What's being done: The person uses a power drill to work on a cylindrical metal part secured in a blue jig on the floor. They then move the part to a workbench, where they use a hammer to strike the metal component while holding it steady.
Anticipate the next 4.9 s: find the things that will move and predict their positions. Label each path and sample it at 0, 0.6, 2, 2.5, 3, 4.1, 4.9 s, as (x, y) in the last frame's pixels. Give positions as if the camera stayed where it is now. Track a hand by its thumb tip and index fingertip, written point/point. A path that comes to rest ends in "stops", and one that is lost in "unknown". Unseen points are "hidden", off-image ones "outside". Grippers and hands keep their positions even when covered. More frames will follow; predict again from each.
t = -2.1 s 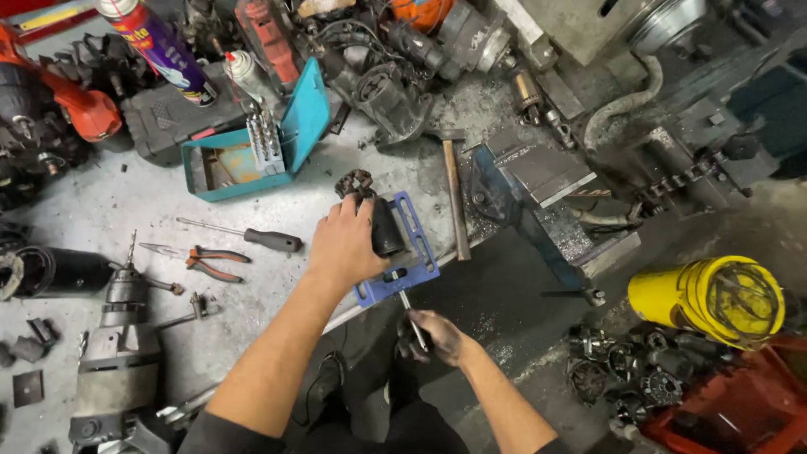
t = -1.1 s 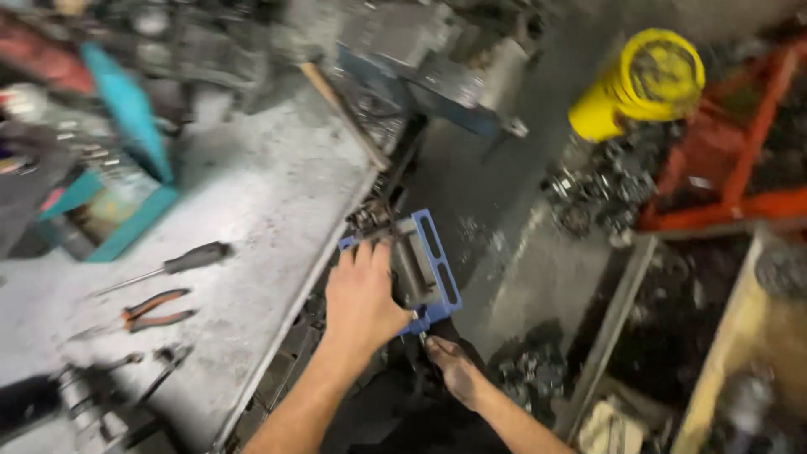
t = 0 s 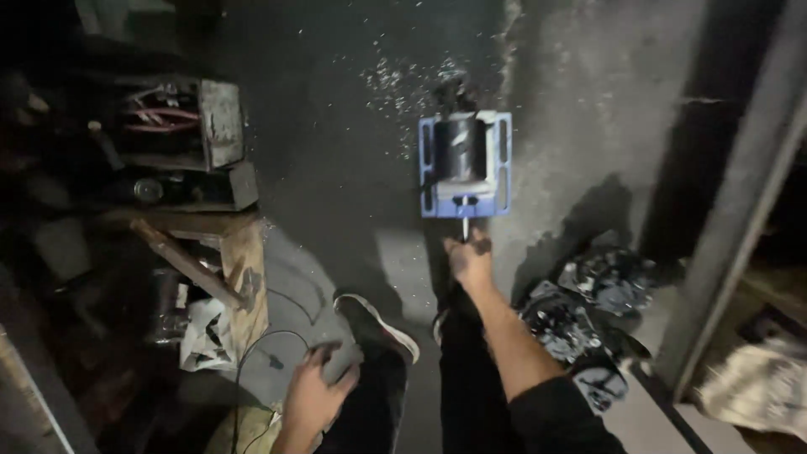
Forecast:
blue vise with black metal cylinder: (465, 164) (446, 145) (541, 141) stops
left hand: (355, 368)/(335, 344) (320, 388)/(314, 377) unknown
right hand: (450, 241)/(459, 233) (431, 206)/(439, 205) unknown

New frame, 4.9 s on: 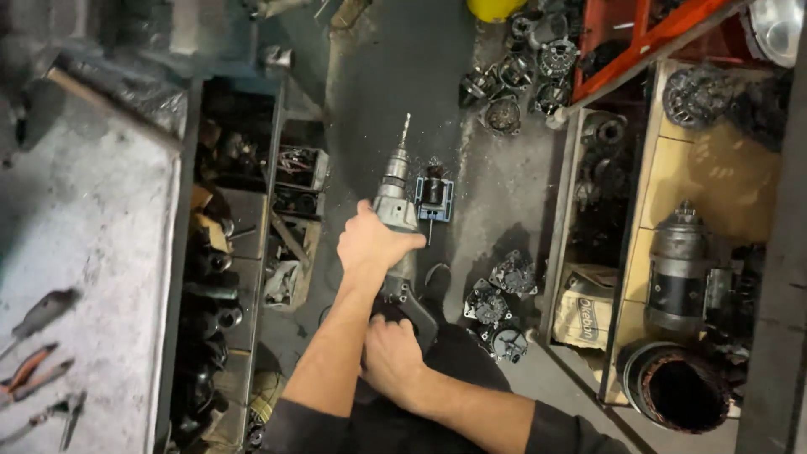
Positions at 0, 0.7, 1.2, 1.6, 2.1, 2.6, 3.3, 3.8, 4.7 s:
large gray corded power drill: (395, 259) (443, 268) (442, 262) (439, 257) (437, 257) (432, 266) (426, 250) (434, 257) (434, 236)
left hand: (420, 240)/(368, 207) (432, 265)/(418, 273) (453, 270)/(453, 273) (454, 272)/(454, 275) (454, 267)/(449, 268) (449, 285)/(447, 284) (443, 271)/(443, 272) (456, 281)/(449, 281) (450, 256)/(447, 258)
right hand: (361, 359)/(371, 335) (437, 289)/(448, 267) (439, 289)/(450, 269) (431, 297)/(448, 278) (429, 292)/(442, 283) (425, 311)/(443, 293) (427, 295)/(438, 274) (424, 288)/(436, 277) (425, 266)/(435, 255)

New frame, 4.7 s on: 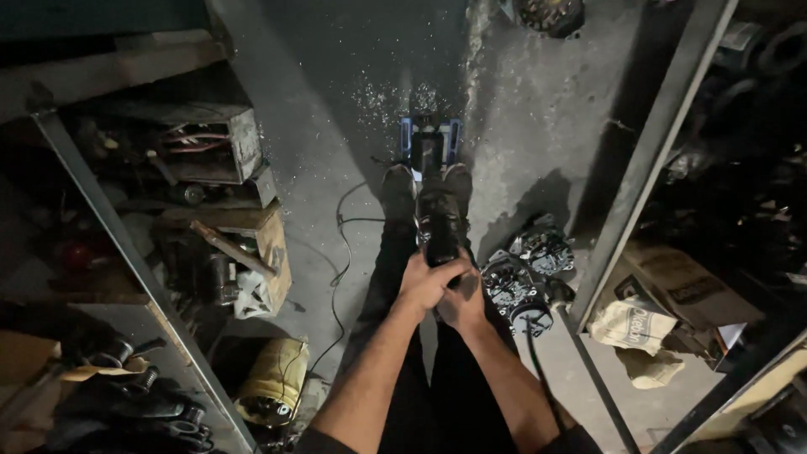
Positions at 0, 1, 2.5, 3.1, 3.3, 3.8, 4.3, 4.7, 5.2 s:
large gray corded power drill: (438, 224) (434, 225) (428, 232) (427, 225) (421, 227) stops
left hand: (464, 264)/(459, 259) (459, 263)/(435, 250) (458, 281)/(446, 270) (455, 278)/(443, 274) (435, 276)/(437, 270) (439, 275)/(434, 269) (438, 277)/(431, 273) (436, 276)/(432, 273) (435, 280)/(428, 279)
right hand: (426, 279)/(441, 250) (439, 189)/(425, 207) (446, 191)/(422, 197) (441, 189)/(424, 194) (441, 191)/(425, 190) (437, 201)/(424, 200) (433, 196)/(419, 196) stops

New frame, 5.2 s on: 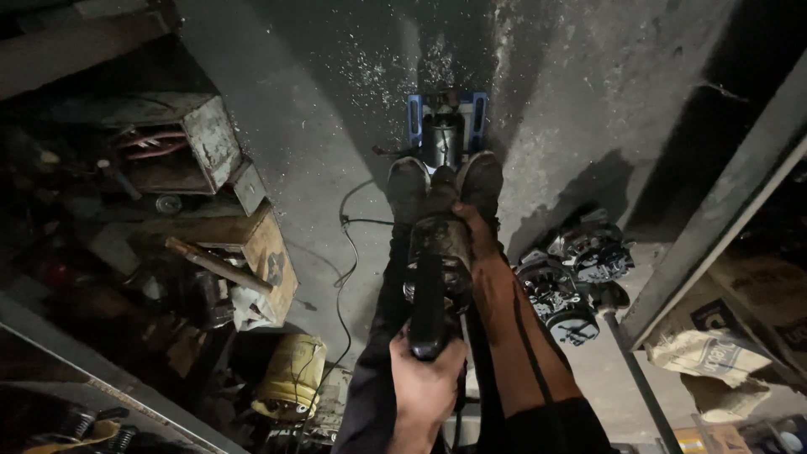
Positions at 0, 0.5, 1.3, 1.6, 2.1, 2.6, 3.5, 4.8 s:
large gray corded power drill: (438, 259) (437, 259) (438, 255) (437, 253) (440, 270) (438, 267) (449, 253) (455, 245)
left hand: (459, 341)/(451, 342) (459, 341)/(451, 336) (456, 335)/(448, 332) (453, 335)/(448, 323) (455, 377)/(445, 349) (453, 375)/(444, 345) (466, 355)/(455, 335) (487, 337)/(477, 313)
right hand: (458, 206)/(438, 204) (457, 208)/(436, 210) (456, 203)/(427, 206) (454, 201)/(422, 210) (455, 197)/(433, 197) (463, 183)/(445, 185) (466, 182)/(449, 186) (461, 172)/(448, 176)

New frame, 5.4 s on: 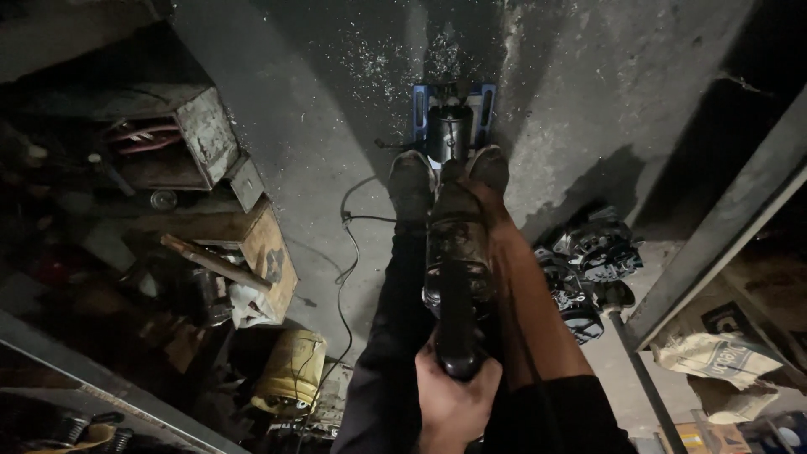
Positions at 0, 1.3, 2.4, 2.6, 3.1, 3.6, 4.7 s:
left hand: (490, 357)/(477, 328) (492, 355)/(477, 328) (489, 349)/(478, 327) (487, 346)/(481, 335) (489, 356)/(483, 356) (489, 348)/(481, 326) (486, 350)/(479, 329)

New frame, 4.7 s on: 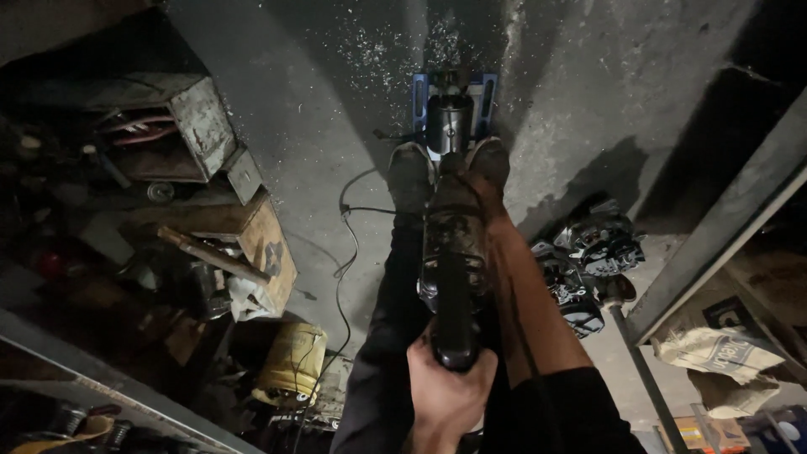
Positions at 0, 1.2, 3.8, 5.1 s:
large gray corded power drill: (453, 247) (459, 250) (492, 342) (462, 255)
left hand: (484, 348)/(477, 326) (488, 345)/(477, 320) (406, 274)/(464, 255) (496, 320)/(480, 288)
right hand: (457, 170)/(449, 169) (481, 190)/(463, 182) unknown

